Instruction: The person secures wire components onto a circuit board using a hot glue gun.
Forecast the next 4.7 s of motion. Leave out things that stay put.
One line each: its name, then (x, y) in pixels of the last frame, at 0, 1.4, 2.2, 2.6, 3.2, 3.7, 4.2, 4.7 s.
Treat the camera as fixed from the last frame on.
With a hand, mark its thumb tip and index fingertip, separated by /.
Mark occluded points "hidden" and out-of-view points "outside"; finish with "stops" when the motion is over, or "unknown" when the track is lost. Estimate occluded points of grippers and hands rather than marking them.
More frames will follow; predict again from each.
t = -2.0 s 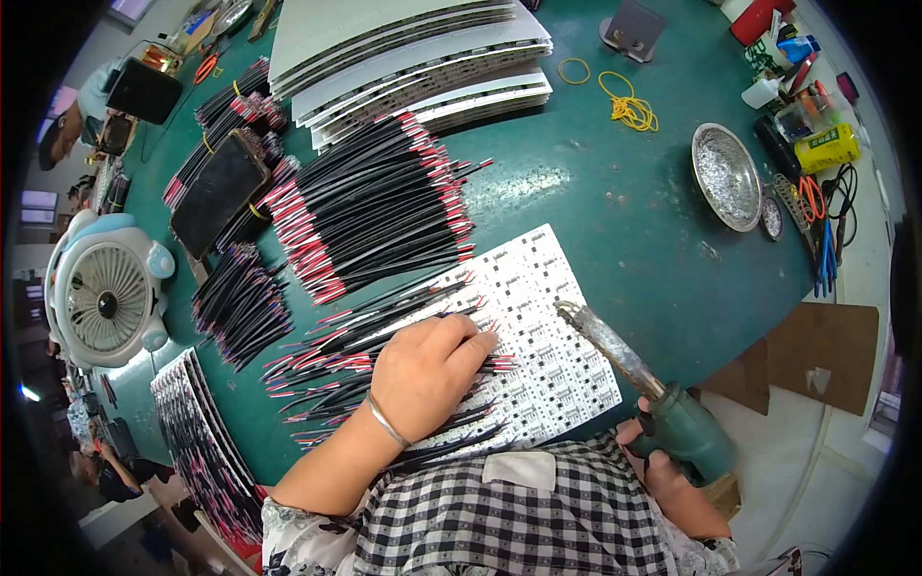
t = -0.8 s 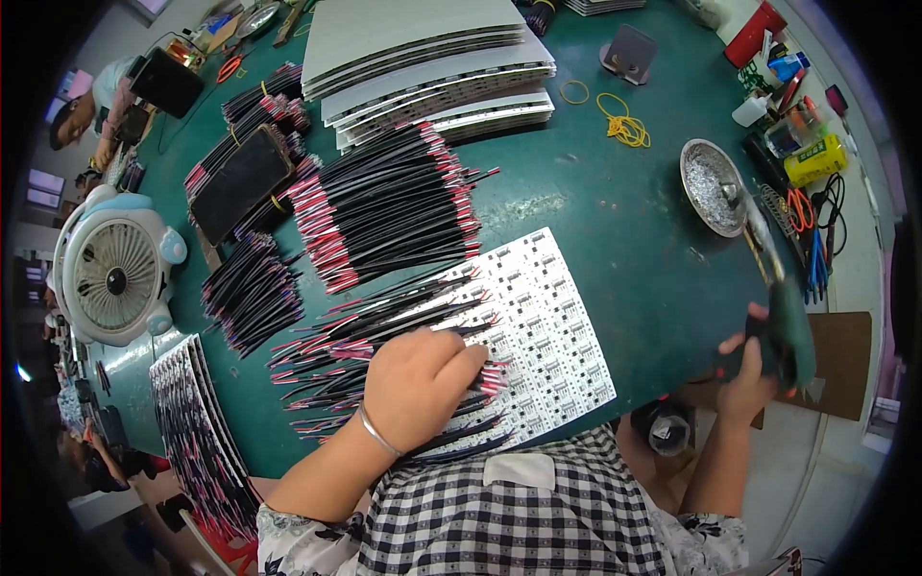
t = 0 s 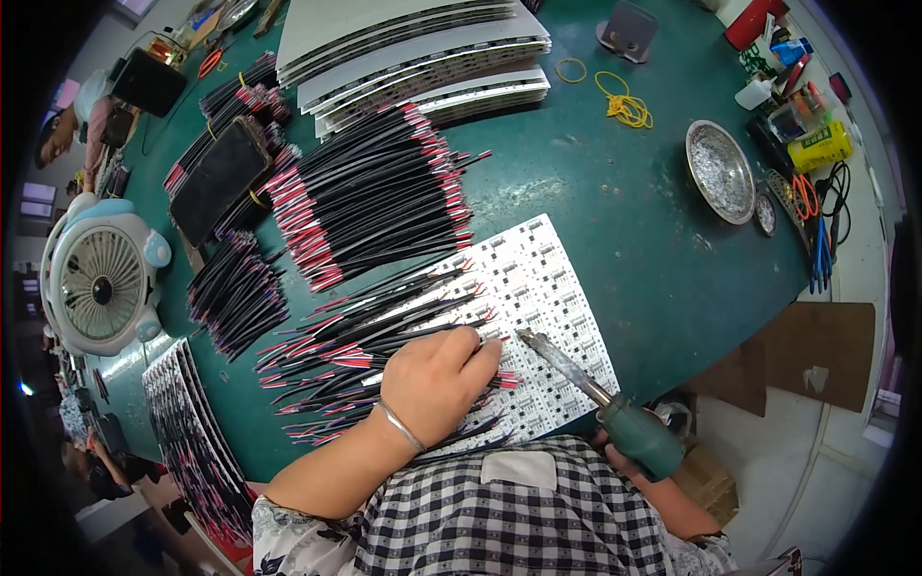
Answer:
green gun-shaped soldering tool: (622, 419) (620, 416) (623, 418) (633, 425) (618, 422) (615, 419) (653, 411) (643, 422)
handful of black wires with red tips: (369, 364) (379, 392) (377, 391) (377, 390) (377, 389) (376, 389) (372, 387) (380, 407)
left hand: (474, 368)/(495, 347) (487, 367)/(499, 343) (487, 371)/(502, 346) (485, 363)/(503, 348) (482, 361)/(500, 351) (482, 363)/(497, 349) (471, 372)/(497, 346) (484, 400)/(506, 376)
right hand: (593, 445)/(600, 413) (596, 445)/(601, 424) (595, 451)/(598, 429) (598, 451)/(602, 424) (596, 452)/(593, 433) (595, 451)/(593, 426) (622, 443)/(621, 402) (619, 448)/(616, 407)

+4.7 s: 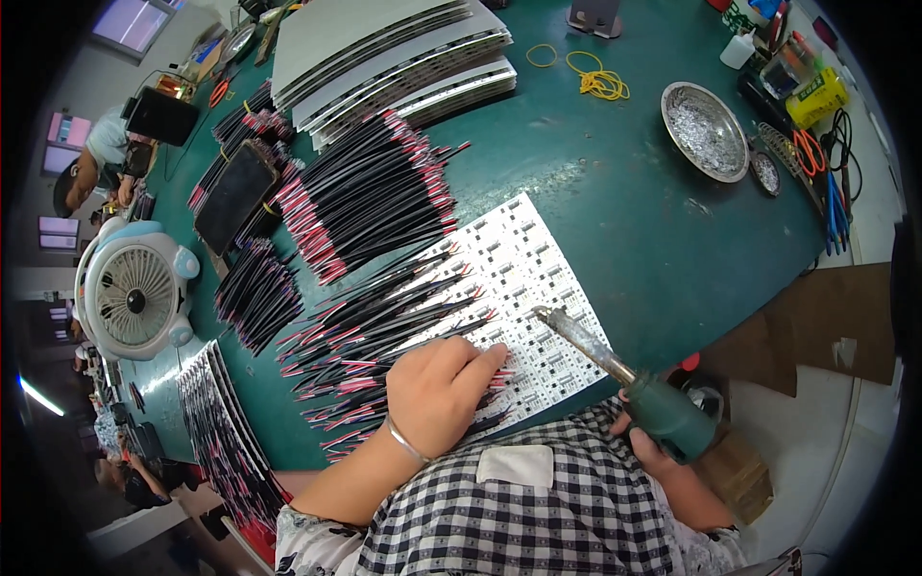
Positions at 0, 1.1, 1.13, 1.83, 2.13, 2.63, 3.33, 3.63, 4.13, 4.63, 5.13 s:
green gun-shaped soldering tool: (651, 400) (642, 407) (642, 409) (627, 407) (639, 412) (628, 406) (643, 411) (635, 409) (637, 411) (631, 412) (657, 414)
right hand: (626, 427)/(623, 385) (614, 435)/(614, 409) (615, 434)/(615, 409) (611, 432)/(610, 408) (616, 435)/(617, 420) (610, 436)/(611, 409) (613, 443)/(618, 410) (610, 444)/(617, 411) (613, 439)/(614, 414) (615, 444)/(620, 414) (625, 441)/(625, 407)

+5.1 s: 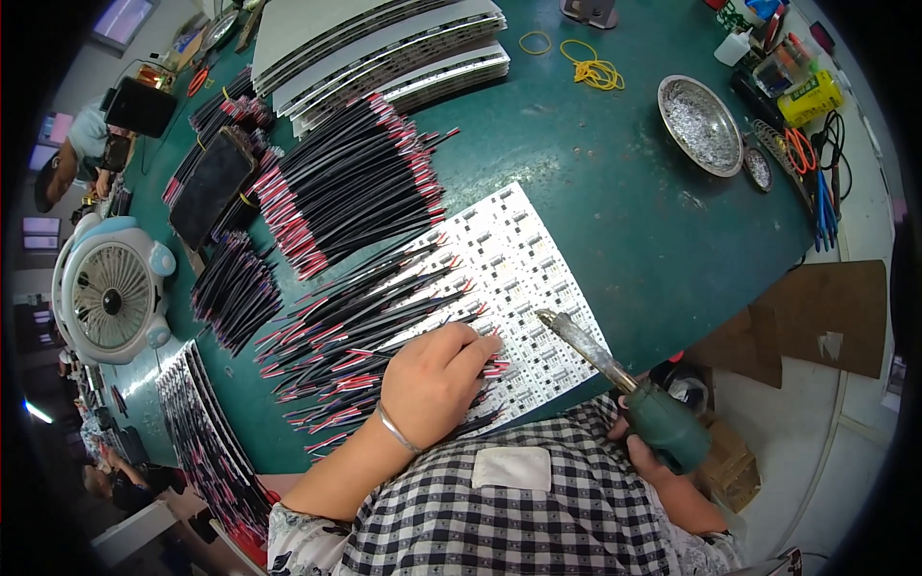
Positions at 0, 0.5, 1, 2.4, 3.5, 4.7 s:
green gun-shaped soldering tool: (651, 408) (642, 429) (630, 417) (638, 419) (630, 423) (648, 440)
handful of black wires with red tips: (373, 380) (381, 388) (390, 383) (388, 393) (385, 394) (396, 406)
left hand: (466, 370)/(494, 347) (482, 384)/(500, 362) (478, 390)/(505, 361) (492, 381)/(504, 360) (481, 373)/(501, 364) (499, 403)/(520, 381)
right hand: (620, 436)/(618, 401) (624, 448)/(626, 426) (618, 447)/(622, 420) (619, 448)/(623, 421) (619, 451)/(621, 426) (623, 464)/(631, 439)

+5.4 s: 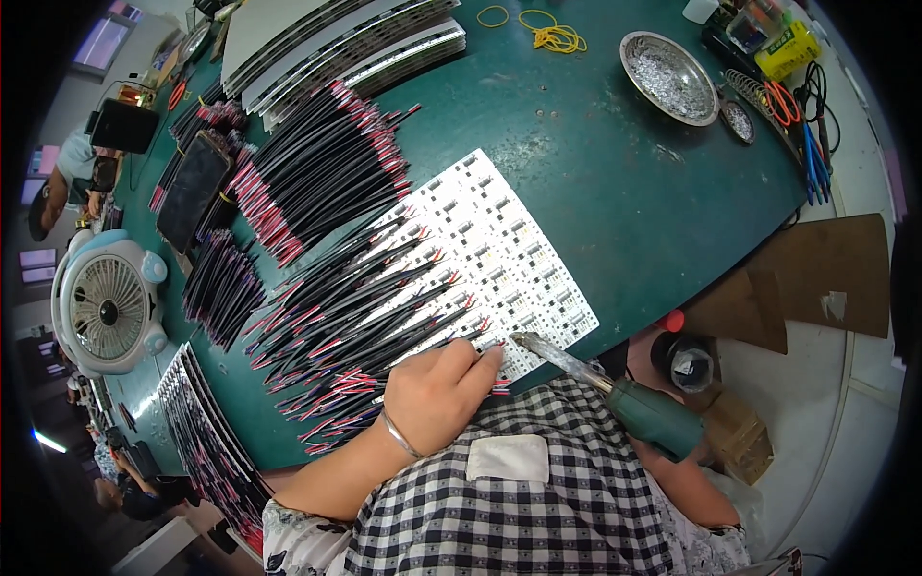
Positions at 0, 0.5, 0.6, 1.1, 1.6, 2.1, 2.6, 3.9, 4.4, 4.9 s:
green gun-shaped soldering tool: (634, 403) (626, 401) (625, 400) (633, 405) (631, 405) (630, 408) (675, 385) (638, 410) (648, 411) (640, 413)
handful of black wires with red tips: (377, 383) (380, 382) (379, 384) (378, 383) (378, 382) (376, 383) (374, 387) (394, 406) stops
left hand: (481, 374)/(497, 352) (482, 370)/(496, 352) (481, 370)/(497, 352) (474, 386)/(495, 354) (472, 386)/(496, 356) (476, 379)/(497, 357) (482, 384)/(495, 355) (499, 394)/(511, 372) (502, 400)/(511, 370) (484, 396)/(508, 374)
right hand: (613, 439)/(620, 407) (620, 435)/(621, 406) (619, 436)/(619, 408) (618, 430)/(623, 403) (619, 430)/(621, 405) (621, 432)/(621, 412) (651, 428)/(642, 386) (632, 444)/(626, 420) (635, 439)/(635, 415) (635, 441)/(629, 420)

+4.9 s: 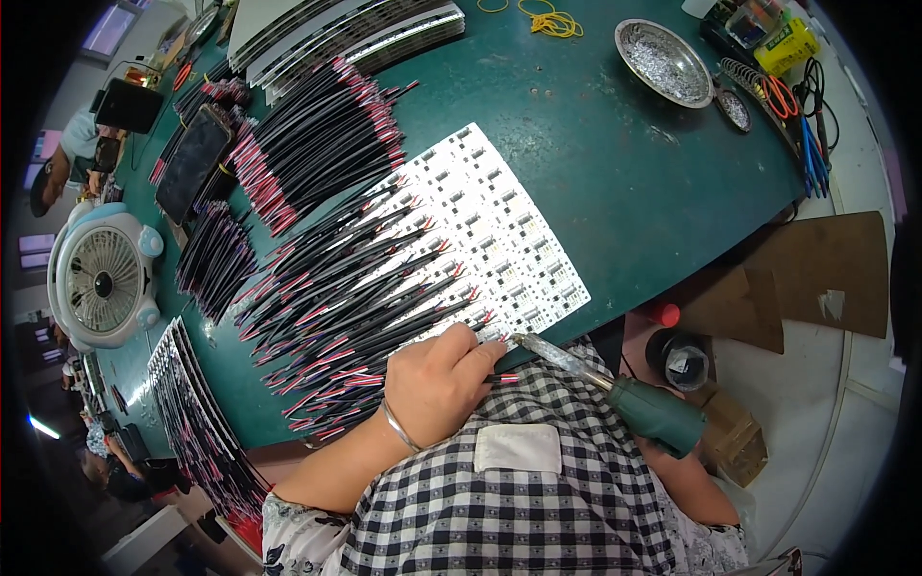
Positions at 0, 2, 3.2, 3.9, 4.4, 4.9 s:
green gun-shaped soldering tool: (634, 399) hidden (673, 130) (594, 235) (584, 246) (589, 224)
handful of black wires with red tips: hidden (303, 115) (391, 175) (411, 217) stops
left hand: (472, 374)/(497, 350) (331, 108)/(325, 78) (366, 173)/(396, 132) (395, 230)/(409, 186) (398, 230)/(411, 189) (394, 221)/(409, 190)

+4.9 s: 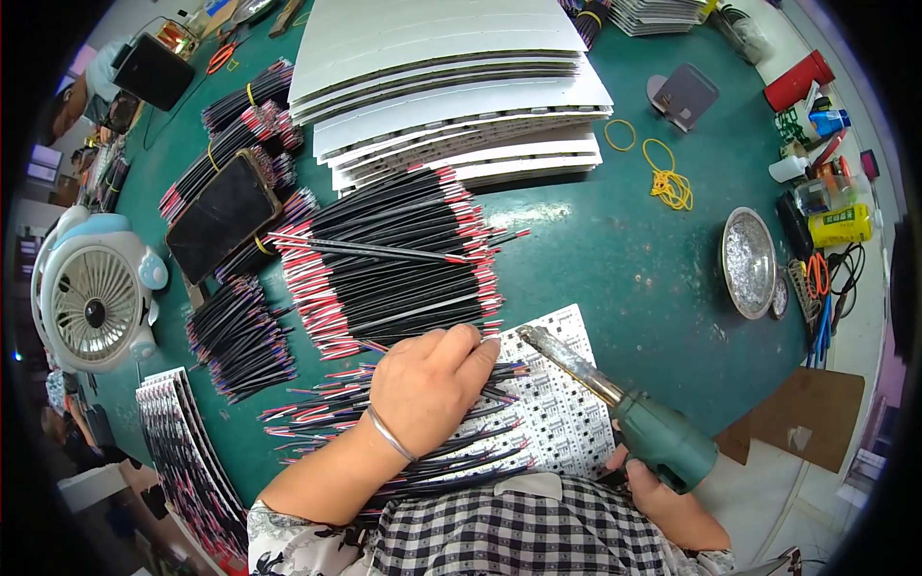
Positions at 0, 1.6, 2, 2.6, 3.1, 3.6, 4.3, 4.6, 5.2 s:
green gun-shaped soldering tool: (643, 420) (645, 439) (625, 439) (641, 443) (625, 445) (669, 435) (652, 466) (634, 457) (627, 456)
handful of black wires with red tips: (493, 373) (496, 400) (497, 399) (496, 395) (496, 401) (487, 402) (495, 416) stops
left hand: (467, 373)/(491, 347) (464, 396)/(496, 372) (472, 393)/(499, 371) (474, 390)/(499, 369) (481, 392)/(495, 375) (473, 393)/(496, 375) (469, 420)/(503, 390) (471, 424)/(506, 391) (476, 413)/(508, 390)
right hand: (619, 467)/(621, 420) (625, 479)/(622, 447) (606, 481)/(608, 455) (612, 482)/(613, 456) (608, 485)/(609, 455) (639, 476)/(641, 441) (632, 493)/(631, 467) (616, 493)/(612, 469) (608, 495)/(605, 470)

